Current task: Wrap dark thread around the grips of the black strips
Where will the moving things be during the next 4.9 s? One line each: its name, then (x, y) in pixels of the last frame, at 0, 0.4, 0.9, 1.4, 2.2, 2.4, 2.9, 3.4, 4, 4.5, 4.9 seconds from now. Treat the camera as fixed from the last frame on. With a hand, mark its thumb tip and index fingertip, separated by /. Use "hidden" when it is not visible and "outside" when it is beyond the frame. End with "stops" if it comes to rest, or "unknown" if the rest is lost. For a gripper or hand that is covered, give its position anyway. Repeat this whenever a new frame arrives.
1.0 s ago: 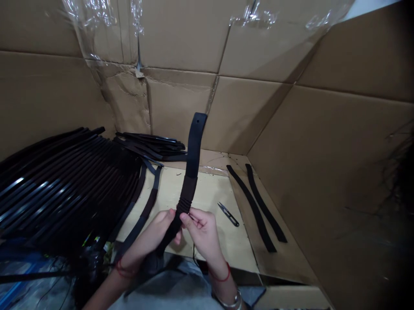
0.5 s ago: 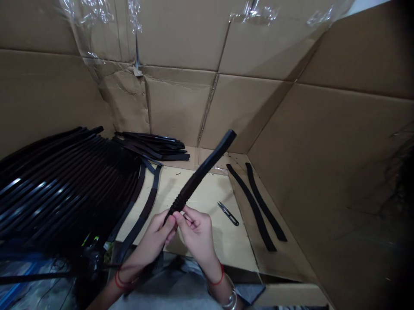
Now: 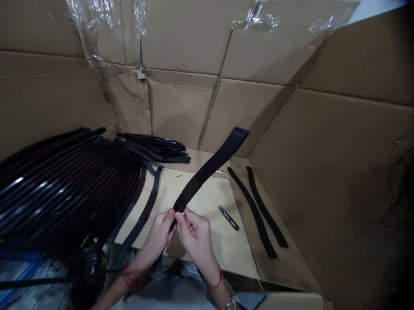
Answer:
curved black strip with thread-wrapped grip: (183, 199) (180, 205) (181, 208) (177, 216) (177, 214) (180, 214) (180, 202) (179, 199) (179, 202) (187, 203) (183, 207)
dark thread: (188, 224) (189, 226) (195, 232) (190, 239) (190, 230) (194, 230) (190, 217) (187, 216) (186, 215) (194, 219) (192, 220)
left hand: (174, 205)/(174, 228) (175, 215)/(179, 233) (173, 215)/(172, 247) (167, 219)/(165, 253) (172, 216)/(174, 246) (174, 217)/(173, 245) (172, 210)/(171, 227) (171, 209)/(172, 227) (178, 216)/(178, 228) (182, 211)/(182, 227) (174, 205)/(176, 228)
right hand: (175, 211)/(178, 225) (175, 214)/(179, 230) (178, 217)/(184, 238) (173, 221)/(178, 244) (173, 221)/(174, 236) (175, 221)/(179, 240) (178, 207)/(181, 222) (173, 206)/(177, 223) (172, 211)/(175, 222) (180, 209)/(181, 222) (178, 212)/(180, 225)

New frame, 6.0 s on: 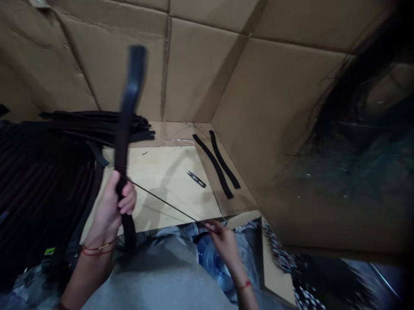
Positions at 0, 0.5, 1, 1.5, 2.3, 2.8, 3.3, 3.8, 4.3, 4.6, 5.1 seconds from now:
curved black strip with thread-wrapped grip: (121, 168) (98, 151) (120, 169) (130, 175) (144, 181) (152, 178) (152, 177) (148, 183) (142, 185) (148, 185) (137, 186)
dark thread: (169, 205) (161, 206) (144, 209) (150, 212) (163, 217) (160, 218) (160, 220) (157, 224) (158, 223) (160, 222) (157, 225)
left hand: (115, 167)/(122, 193) (97, 157)/(114, 183) (120, 173)/(127, 196) (128, 182)/(132, 202) (138, 193)/(148, 209) (138, 193)/(153, 212) (138, 185)/(152, 206) (138, 193)/(150, 213) (133, 183)/(144, 210) (136, 187)/(149, 210) (130, 191)/(144, 217)

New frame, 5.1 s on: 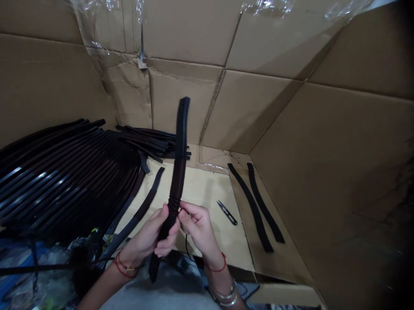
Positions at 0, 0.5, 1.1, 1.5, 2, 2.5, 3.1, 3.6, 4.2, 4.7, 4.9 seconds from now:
curved black strip with thread-wrapped grip: (175, 200) (182, 198) (182, 196) (181, 195) (186, 205) (186, 204) (189, 203) (188, 191) (186, 189) (189, 189) (189, 197)
dark thread: (186, 244) (192, 252) (193, 247) (194, 241) (200, 222) (201, 220) (206, 216) (197, 240) (195, 233) (202, 238) (198, 235)
left hand: (168, 202)/(173, 232) (175, 205)/(177, 219) (180, 199)/(183, 211) (172, 197)/(181, 219) (176, 204)/(179, 232) (181, 205)/(178, 232) (186, 202)/(183, 227) (183, 193)/(181, 208) (186, 194)/(184, 197) (187, 198)/(184, 206) (185, 201)/(185, 218)
right hand: (178, 210)/(170, 211) (179, 204)/(178, 209) (179, 199)/(176, 200) (182, 203)/(182, 202) (185, 210)/(187, 215) (186, 209)/(190, 215) (192, 204)/(194, 211) (190, 194)/(189, 198) (186, 190)/(183, 189) (186, 193)/(184, 188) (182, 199)/(181, 202)

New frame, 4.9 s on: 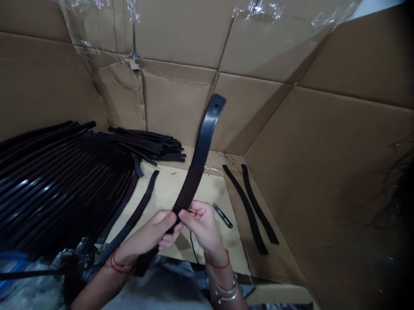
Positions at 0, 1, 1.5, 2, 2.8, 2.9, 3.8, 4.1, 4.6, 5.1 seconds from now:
dark thread: (192, 244) (197, 247) (191, 216) (193, 211) (192, 213) (187, 251) (189, 251) (195, 229) (190, 228) (192, 219)
left hand: (179, 207)/(179, 225) (178, 204)/(176, 225) (172, 203)/(172, 223) (174, 205)/(173, 223) (178, 214)/(176, 228) (178, 214)/(176, 231) (177, 214)/(176, 229) (167, 210)/(175, 239) (173, 215)/(177, 226) (180, 219)/(179, 222)
right hand: (176, 205)/(175, 208) (177, 206)/(174, 204) (178, 205)/(172, 207) (180, 204)/(176, 208) (181, 208)/(176, 203) (178, 211)/(178, 217) (182, 206)/(176, 203) (178, 212)/(182, 230) (172, 217)/(171, 212) (179, 213)/(177, 217)

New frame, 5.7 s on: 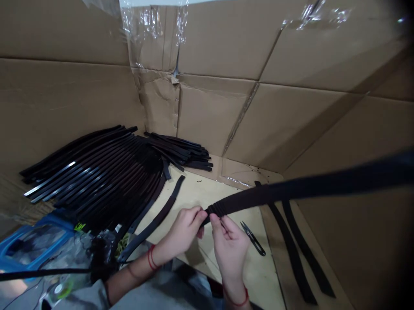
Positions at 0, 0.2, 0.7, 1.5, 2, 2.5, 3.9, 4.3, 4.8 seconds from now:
curved black strip with thread-wrapped grip: (217, 209) (218, 222) (213, 226) (215, 214) (218, 213) (219, 215) (213, 217) (214, 218) (205, 215)
dark thread: (224, 228) (221, 263) (219, 278) (217, 271) (219, 268) (220, 270) (219, 234) (226, 237) (220, 230)
left hand: (204, 214)/(201, 236) (205, 220)/(207, 240) (204, 219)/(204, 243) (124, 175)/(117, 174) (121, 173)/(115, 173) (122, 173)/(119, 174) (203, 219)/(198, 238) (203, 223)/(200, 253) (200, 217)/(199, 245)
right hand: (212, 219)/(219, 243) (205, 225)/(203, 219) (205, 228)/(203, 236) (213, 224)/(220, 243) (213, 224)/(222, 243) (213, 225)/(224, 246) (209, 221)/(207, 232) (212, 219)/(213, 231) (205, 215)/(207, 229)

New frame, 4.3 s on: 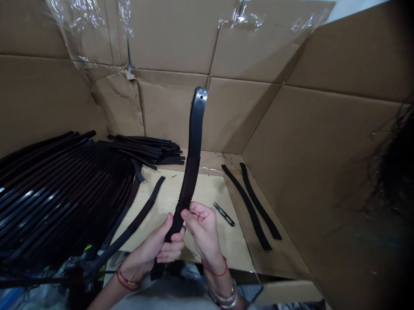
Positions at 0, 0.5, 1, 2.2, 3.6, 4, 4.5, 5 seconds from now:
curved black strip with thread-wrapped grip: (184, 203) (176, 203) (173, 210) (182, 201) (181, 207) (182, 205) (188, 202) (184, 202)
dark thread: (195, 216) (189, 212) (197, 251) (196, 248) (197, 243) (195, 239) (198, 214) (192, 215)
left hand: (175, 210)/(176, 238) (172, 205)/(175, 231) (168, 205)/(168, 234) (175, 209)/(177, 228) (171, 204)/(176, 227) (173, 206)/(177, 231) (181, 212)/(184, 231) (181, 216)/(180, 225)
right hand: (180, 205)/(184, 215) (174, 202)/(179, 215) (174, 210)/(179, 216) (184, 207)/(183, 216) (177, 210)/(175, 204) (180, 212)/(175, 199) (182, 207)/(180, 211) (181, 206)/(178, 208)

